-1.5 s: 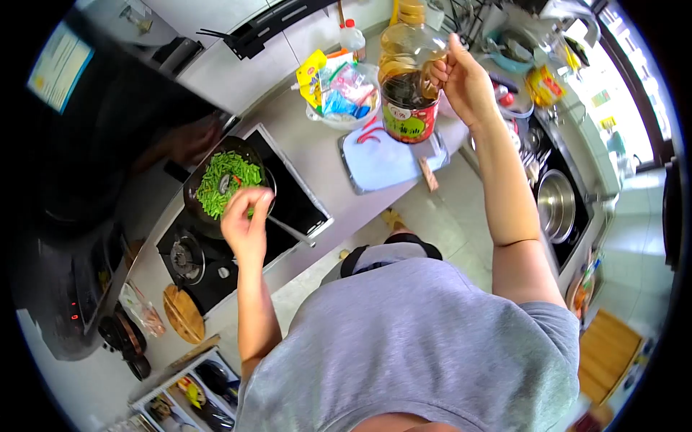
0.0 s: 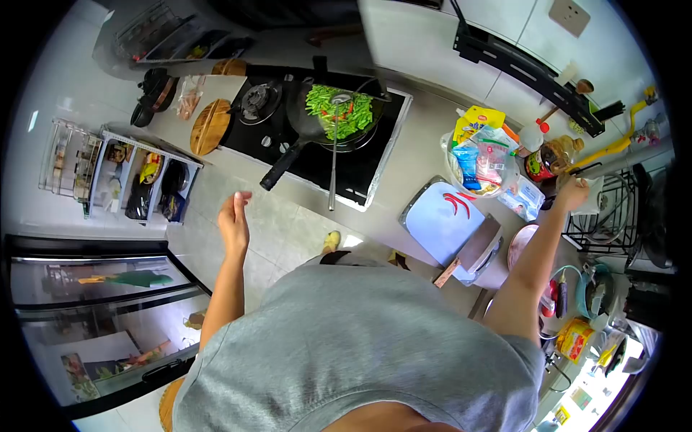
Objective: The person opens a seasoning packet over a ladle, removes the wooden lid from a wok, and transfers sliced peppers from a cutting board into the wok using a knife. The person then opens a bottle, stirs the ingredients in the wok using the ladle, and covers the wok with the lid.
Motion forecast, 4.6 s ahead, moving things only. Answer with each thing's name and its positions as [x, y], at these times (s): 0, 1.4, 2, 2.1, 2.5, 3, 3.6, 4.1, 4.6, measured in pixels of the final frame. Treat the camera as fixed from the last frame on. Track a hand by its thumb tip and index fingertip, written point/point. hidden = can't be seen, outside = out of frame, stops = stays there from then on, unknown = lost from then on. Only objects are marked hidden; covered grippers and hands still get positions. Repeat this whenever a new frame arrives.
black wok: [335, 110] [309, 105] stops
long metal ladle: [334, 143] [334, 115] [328, 119] [312, 122] [293, 144] [325, 136] [288, 144] [335, 124] [314, 130]
sliced green and red peppers: [338, 111] [300, 107] [303, 107] [291, 112] [271, 116] [293, 111] [265, 119] [300, 112] [288, 119]
left hand: [239, 195]/[247, 196] [269, 171]/[268, 175] [268, 169]/[274, 173] stops
right hand: [571, 175]/[575, 180] [346, 158]/[350, 144] [345, 144]/[348, 130] [338, 149]/[338, 135] [326, 178]/[326, 162] [342, 180]/[349, 166] [319, 185]/[324, 168] [352, 165]/[356, 148] [340, 151]/[334, 135]

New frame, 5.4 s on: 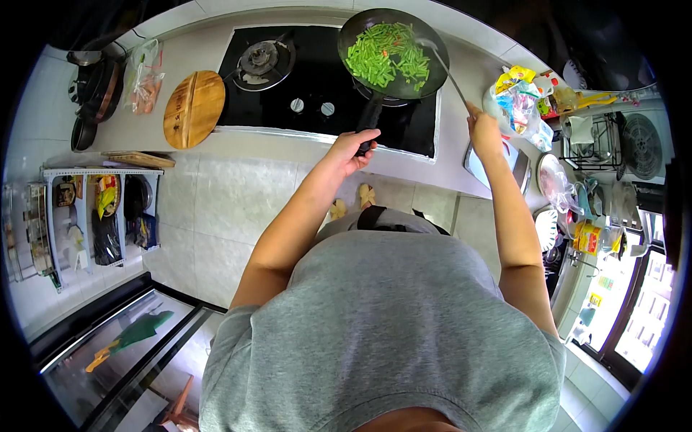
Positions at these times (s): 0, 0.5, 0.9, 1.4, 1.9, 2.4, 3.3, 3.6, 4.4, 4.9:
long metal ladle: [450, 77] [420, 83] [396, 94] [419, 80] [446, 63] [447, 85] [448, 69] [425, 80] [438, 92] [419, 81]
right hand: [469, 120]/[466, 104] [432, 107]/[428, 94] [437, 140]/[429, 123] [448, 123]/[443, 107] [461, 94]/[458, 81] [508, 120]/[493, 100] [461, 110]/[459, 97] [469, 112]/[460, 96] [464, 141]/[460, 127] [444, 119]/[438, 108]

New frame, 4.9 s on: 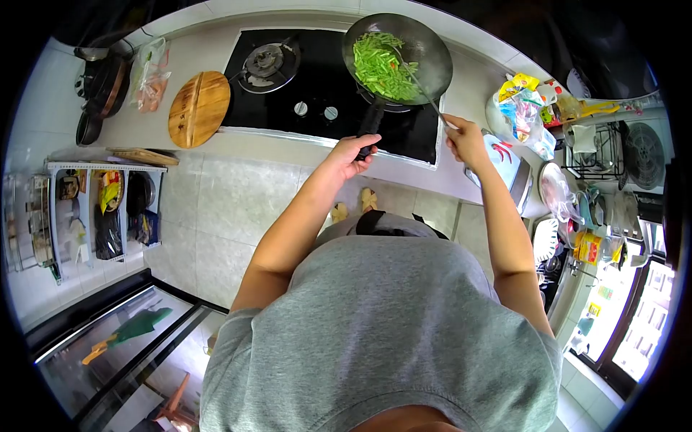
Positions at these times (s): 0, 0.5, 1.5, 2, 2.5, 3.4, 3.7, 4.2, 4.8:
long metal ladle: [421, 87] [423, 86] [424, 108] [432, 93] [445, 88] [444, 81] [422, 90] [438, 72] [446, 112]
right hand: [445, 126]/[439, 115] [472, 118]/[462, 104] [462, 150]/[455, 133] [455, 138]/[452, 127] [496, 123]/[485, 107] [452, 126]/[453, 112] [455, 141]/[449, 123] [460, 115]/[457, 98] [497, 153]/[486, 133]

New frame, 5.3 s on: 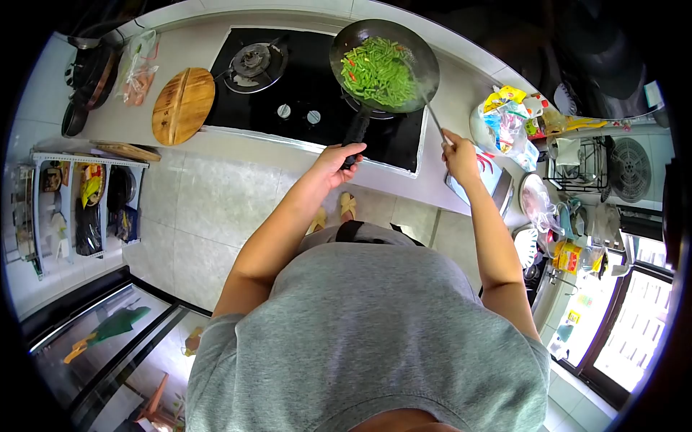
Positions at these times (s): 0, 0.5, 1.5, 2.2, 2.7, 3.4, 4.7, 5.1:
long metal ladle: [426, 100] [423, 102] [377, 109] [421, 94] [429, 108] [416, 118] [402, 96] [424, 106]
round wooden lid: [183, 106] [183, 106] [183, 106] [183, 106] [183, 106] [179, 105] [162, 100] [232, 55]
left hand: [363, 146]/[360, 150] [362, 146]/[359, 150] [351, 143]/[357, 149] [354, 143]/[359, 148] [357, 146]/[364, 150] [180, 122]/[178, 122] [152, 116]/[151, 123] [209, 67]/[202, 73]
right hand: [447, 143]/[446, 128] [468, 143]/[459, 126] [409, 164]/[405, 149] [439, 135]/[435, 118] [441, 139]/[440, 122] [418, 172]/[423, 151] [412, 147]/[413, 131] [433, 157]/[432, 137]

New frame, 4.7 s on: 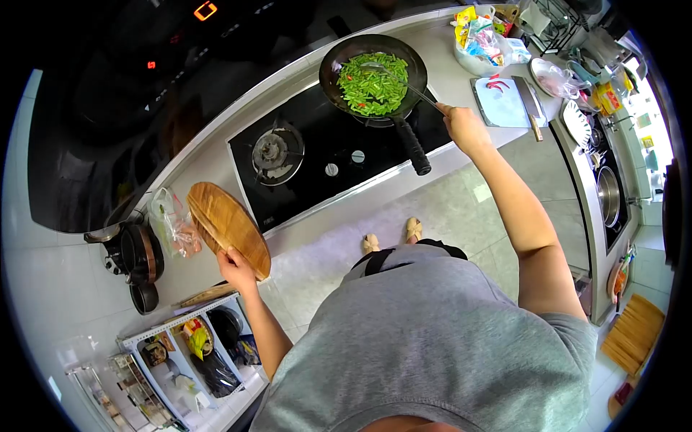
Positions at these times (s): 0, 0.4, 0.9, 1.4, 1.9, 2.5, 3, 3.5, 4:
long metal ladle: [411, 89] [431, 83] [439, 88] [509, 124] [509, 134] [508, 146] [491, 187] [485, 247] [488, 257]
round wooden lid: [228, 230] [264, 155] [328, 76] [375, 71] [378, 74] stops
left hand: [230, 248]/[233, 254] [254, 177]/[251, 185] [318, 81]/[305, 83] [371, 72]/[362, 73] [375, 77]/[367, 78] [375, 47]/[356, 31] [361, 215]/[359, 209] [359, 215]/[358, 209] [350, 151]/[343, 157]
right hand: [451, 119]/[440, 107] [469, 114]/[455, 100] [478, 129]/[469, 117] [527, 182]/[517, 171] unknown

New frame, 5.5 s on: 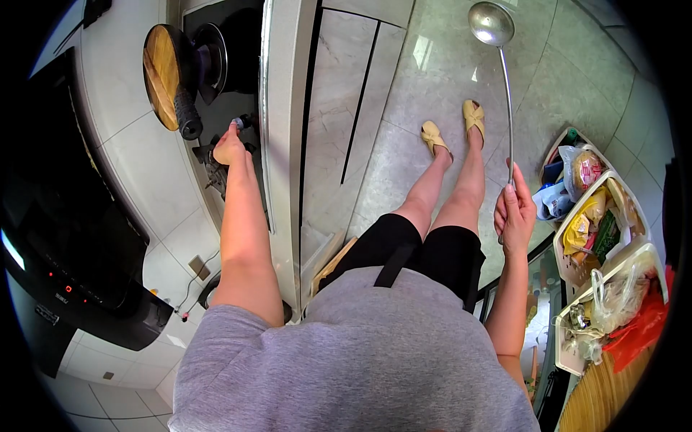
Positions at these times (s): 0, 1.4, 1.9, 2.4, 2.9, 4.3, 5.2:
long metal ladle: hidden [511, 99] [525, 32] outside outside [132, 3] [114, 132]
round wooden lid: [162, 78] [162, 78] [162, 78] [162, 78] [163, 81] [163, 181] [261, 240]
left hand: [234, 123]/[234, 132] [232, 123]/[231, 131] [219, 160]/[223, 160] [187, 186]/[186, 184] [155, 107]/[156, 113] [152, 195]/[158, 199] [257, 247]/[264, 248]

